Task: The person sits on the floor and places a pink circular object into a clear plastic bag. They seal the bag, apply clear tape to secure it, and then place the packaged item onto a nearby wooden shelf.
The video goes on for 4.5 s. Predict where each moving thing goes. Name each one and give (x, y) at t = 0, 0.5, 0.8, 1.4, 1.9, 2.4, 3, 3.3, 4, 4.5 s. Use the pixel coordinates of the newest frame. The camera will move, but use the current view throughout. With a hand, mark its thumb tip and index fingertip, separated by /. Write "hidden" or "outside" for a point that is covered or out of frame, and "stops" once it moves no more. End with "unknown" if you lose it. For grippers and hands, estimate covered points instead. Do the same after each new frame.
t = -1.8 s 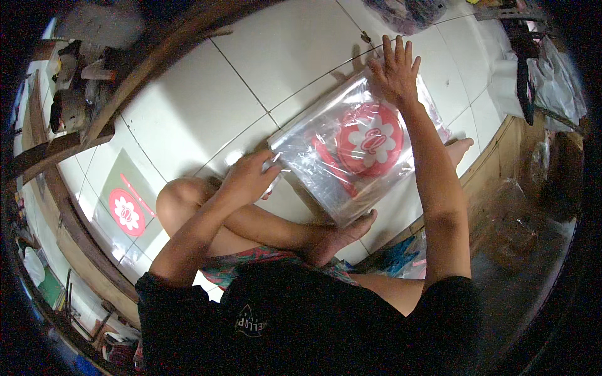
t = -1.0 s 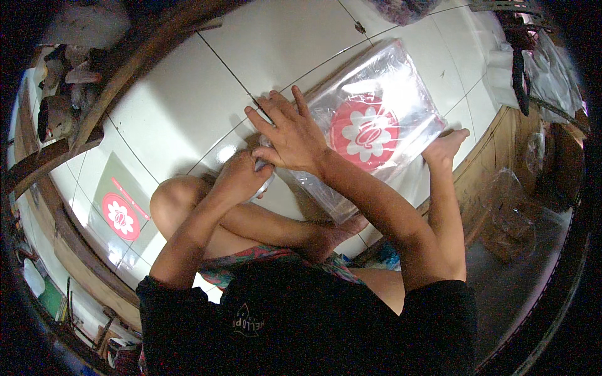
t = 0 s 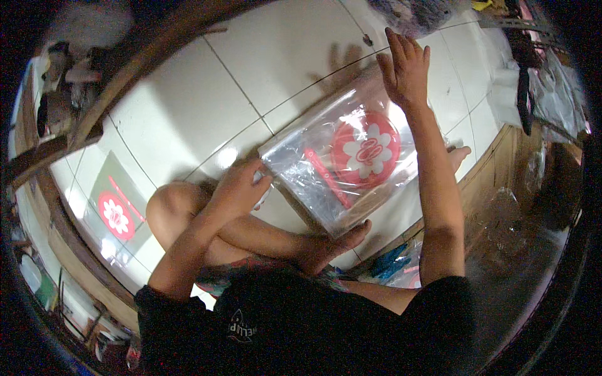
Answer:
roll of clear tape: (261, 186) (254, 191) (264, 185) (284, 160) (287, 164) (289, 159) (290, 159) (289, 157) (292, 166) (296, 168)
left hand: (270, 176)/(267, 173) (273, 173)/(268, 172) (278, 166)/(275, 162) (297, 144)/(297, 139) (298, 149)/(301, 143) (304, 145)/(308, 140) (303, 145)/(306, 140) (301, 146)/(303, 141) (303, 147)/(302, 146) (307, 150)/(305, 145)
right hand: (375, 56)/(383, 29) (305, 108)/(313, 75) (282, 163)/(295, 117) (283, 154)/(288, 108) (152, 131)/(156, 94) unknown

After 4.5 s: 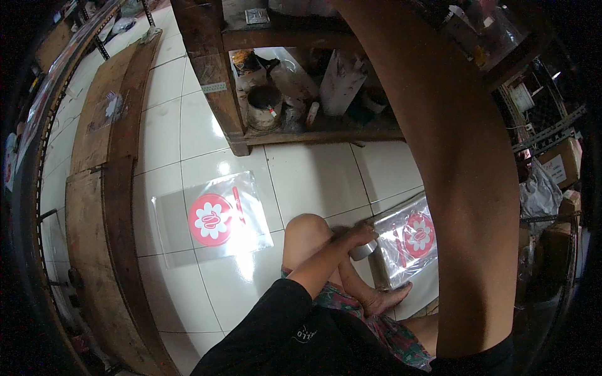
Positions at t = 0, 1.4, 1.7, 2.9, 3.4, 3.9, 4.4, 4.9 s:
roll of clear tape: (363, 249) (355, 252) (359, 255) (352, 252) (350, 250) (350, 251) (347, 252) (345, 254)
small utility knife: hidden hidden hidden (379, 138) (382, 234) (375, 240) (369, 245) (379, 219)
left hand: (377, 236)/(371, 236) (370, 242)/(367, 243) (373, 243)/(369, 244) (364, 246)/(363, 242) (369, 238)/(363, 242) (366, 239)/(362, 244) (365, 240)/(359, 244) (357, 235)/(355, 239)
right hand: outside (347, 140)/(346, 134) (286, 83)/(289, 81) (377, 159)/(381, 137) (385, 246)/(387, 240) (380, 248)/(380, 242) (376, 253)/(374, 249) (375, 232)/(372, 226)

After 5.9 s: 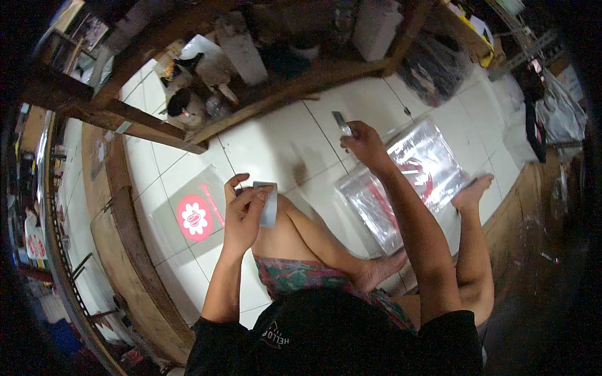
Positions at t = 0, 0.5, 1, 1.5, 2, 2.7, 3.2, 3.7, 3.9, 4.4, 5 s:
wrapped stack of clear bags with pink flower logo: (404, 183) (404, 183) (404, 183) (404, 183) (404, 183) (405, 183) (395, 182) (390, 176) (386, 175) (465, 181) (500, 241)
roll of clear tape: (265, 204) (247, 186) (293, 180) (300, 173) (328, 87) (328, 57) stops
small utility knife: (343, 126) (287, 63) stops
left hand: (260, 195)/(268, 191) (233, 173)/(240, 164) (282, 163)/(289, 154) (293, 163)/(294, 140) (241, 201)/(236, 189) (372, 185)/(367, 156) (372, 167)/(357, 146) (377, 163)/(367, 152) (374, 163)/(364, 151) (466, 165)/(459, 153) (517, 223)/(511, 216)
right hand: (341, 139)/(341, 127) (293, 86)/(299, 72) (288, 204)/(302, 163) (303, 183)/(303, 155) (335, 94)/(326, 72) (408, 170)/(431, 152) (421, 203)/(437, 203) (412, 191)/(413, 203) (411, 189)/(412, 198) (484, 207)/(489, 212) (510, 265)/(505, 260)

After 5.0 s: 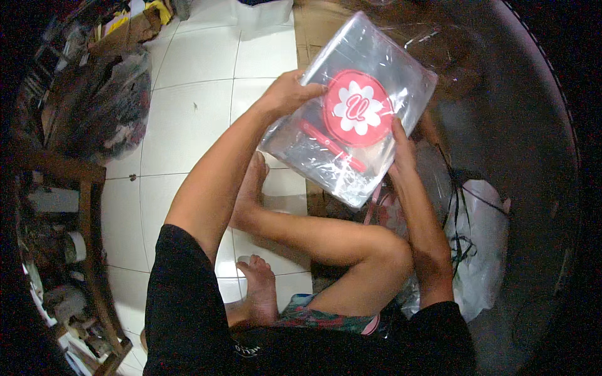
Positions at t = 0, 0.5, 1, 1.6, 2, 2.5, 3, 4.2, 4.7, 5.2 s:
wrapped stack of clear bags with pink flower logo: (353, 111) (355, 112) (311, 73) outside outside hidden outside outside stops
left hand: (328, 91)/(318, 89) (331, 94)/(323, 89) (270, 110)/(238, 94) outside outside unknown
right hand: (395, 119)/(384, 118) (397, 118)/(383, 114) (390, 63)/(381, 69) (117, 361)/(100, 317) outside/(106, 354) unknown

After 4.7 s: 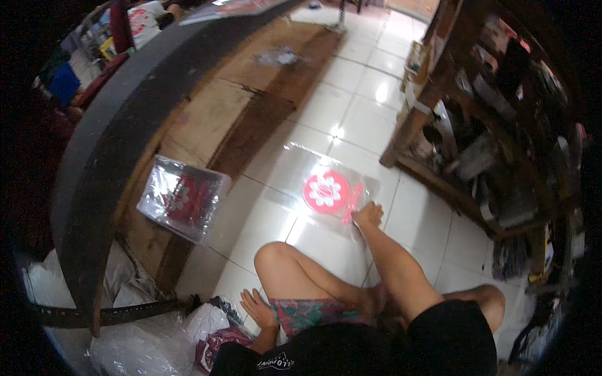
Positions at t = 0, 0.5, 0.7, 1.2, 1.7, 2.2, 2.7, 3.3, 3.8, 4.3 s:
single clear bag with pink flower logo: (325, 192) (326, 190) (326, 190) (326, 188) (330, 187) (332, 158) (333, 208) (337, 221) (329, 204) (322, 195)
left hand: (262, 299)/(254, 291) (260, 299)/(253, 290) (261, 300)/(253, 290) (261, 301)/(253, 289) (264, 300)/(254, 291) (265, 298)/(254, 290) (261, 298)/(253, 288) (293, 248)/(280, 243) (287, 234)/(287, 232) (286, 235)/(275, 229)
right hand: (353, 214)/(370, 207) (354, 214)/(374, 206) (351, 212)/(371, 208) (353, 211)/(375, 207) (363, 202)/(368, 198) (364, 151)/(357, 142) (372, 181)/(364, 174) (372, 208)/(369, 206) (367, 196)/(362, 194) (361, 199)/(361, 192)

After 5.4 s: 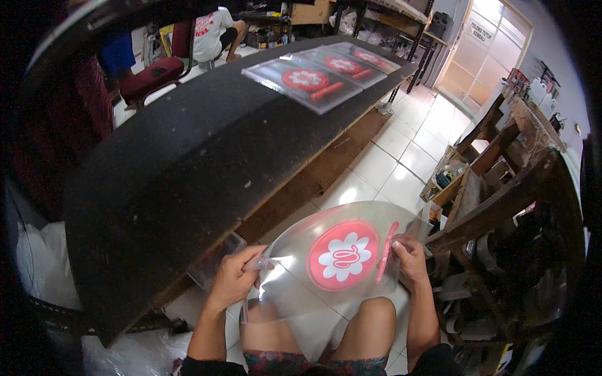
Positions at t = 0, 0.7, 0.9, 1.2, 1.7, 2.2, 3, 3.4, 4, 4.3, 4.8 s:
single clear bag with pink flower logo: (343, 255) (290, 203) (284, 176) (283, 129) (311, 118) (318, 109) (340, 114) (314, 96) stops
left hand: (258, 262)/(267, 251) (193, 243)/(199, 240) (189, 222)/(195, 222) (167, 164)/(170, 169) (208, 233)/(213, 241) (207, 302)/(207, 305) (253, 208)/(250, 206) (321, 135)/(299, 117) (319, 138)/(301, 120) stops
right hand: (393, 245)/(389, 243) (355, 169)/(351, 172) (340, 138)/(335, 142) (338, 113)/(333, 117) (328, 122)/(326, 123) (331, 117)/(337, 122) (349, 103)/(363, 99) (341, 107)/(351, 101) (340, 103)/(346, 100) (340, 101)/(345, 98) (339, 100)/(340, 98)

